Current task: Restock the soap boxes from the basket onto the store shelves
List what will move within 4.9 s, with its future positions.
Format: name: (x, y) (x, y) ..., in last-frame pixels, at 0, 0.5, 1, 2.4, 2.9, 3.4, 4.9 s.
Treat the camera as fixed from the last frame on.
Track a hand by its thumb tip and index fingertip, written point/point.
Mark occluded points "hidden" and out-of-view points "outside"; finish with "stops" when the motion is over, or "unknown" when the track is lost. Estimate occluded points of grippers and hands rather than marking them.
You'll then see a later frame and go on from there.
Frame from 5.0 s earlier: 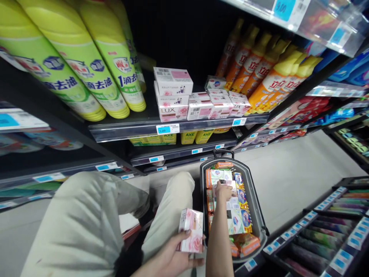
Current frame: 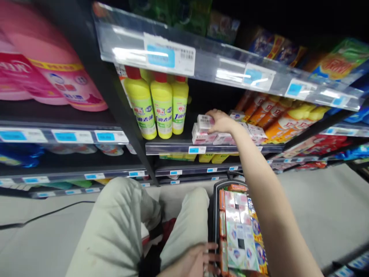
white and pink soap box: (206, 122) (259, 224) (257, 233) hidden hidden hidden hidden
pink LUX soap box: (204, 137) (204, 137) (204, 137) (204, 137) (201, 137) (265, 232) (251, 262)
left hand: (207, 248)/(217, 251) (209, 256)/(218, 260) (209, 253)/(217, 256) unknown
right hand: (205, 133)/(204, 116) (258, 224)/(257, 220) (253, 232)/(262, 232) (239, 192)/(244, 185) (203, 140)/(200, 131) (279, 230)/(255, 211) (243, 263)/(261, 267)

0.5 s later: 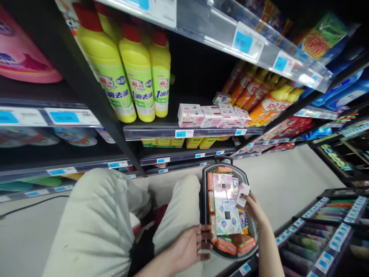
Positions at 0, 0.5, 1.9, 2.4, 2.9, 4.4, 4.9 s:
white and pink soap box: (243, 195) (240, 203) hidden hidden hidden hidden hidden
pink LUX soap box: (191, 119) (191, 119) (191, 119) (188, 118) (249, 198) (235, 225) (238, 227)
right hand: (242, 194)/(241, 192) (237, 203)/(244, 202) (226, 170)/(230, 163) (190, 121)/(186, 111) (261, 195)/(241, 183) (229, 227)/(243, 227) (238, 198)/(248, 197)

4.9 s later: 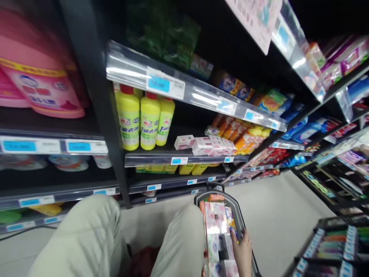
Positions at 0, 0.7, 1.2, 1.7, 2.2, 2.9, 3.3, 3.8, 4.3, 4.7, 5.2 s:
pink LUX soap box: (184, 142) (182, 148) (217, 259) (218, 262) (219, 263) (223, 269) (222, 267) (223, 266) (220, 268) stops
right hand: (230, 227)/(241, 226) (190, 152)/(189, 144) (220, 258)/(222, 264) (217, 267)/(226, 263) (213, 274)/(224, 269) (233, 273)/(242, 268) (220, 266)/(229, 254) (212, 261)/(217, 249) (237, 270)/(239, 274) (221, 260)/(227, 248) (213, 266)/(224, 254)

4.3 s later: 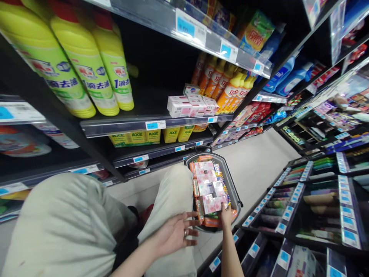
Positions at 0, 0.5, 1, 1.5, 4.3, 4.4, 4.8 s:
pink LUX soap box: (180, 109) (180, 109) (180, 109) (180, 109) (207, 185) stops
right hand: (223, 203)/(225, 205) (210, 200)/(216, 191) (205, 205)/(214, 196) (213, 202)/(224, 197) (207, 179)/(209, 174) unknown

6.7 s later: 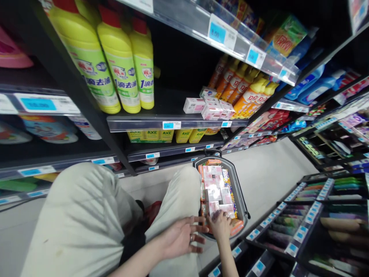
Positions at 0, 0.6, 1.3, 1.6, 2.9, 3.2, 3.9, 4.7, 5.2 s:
right hand: (211, 215)/(220, 213) (210, 210)/(222, 205) (209, 197)/(224, 194) (209, 196)/(223, 193) (236, 200)/(232, 204) (231, 205)/(229, 208) (231, 205)/(230, 206) (227, 192)/(227, 191) unknown

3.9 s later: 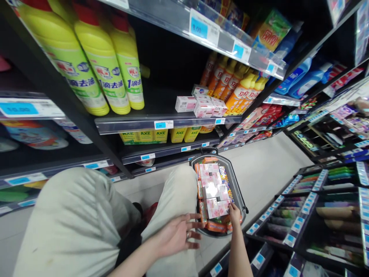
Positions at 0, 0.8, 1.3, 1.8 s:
right hand: (228, 200)/(228, 202) (224, 188)/(224, 187) unknown

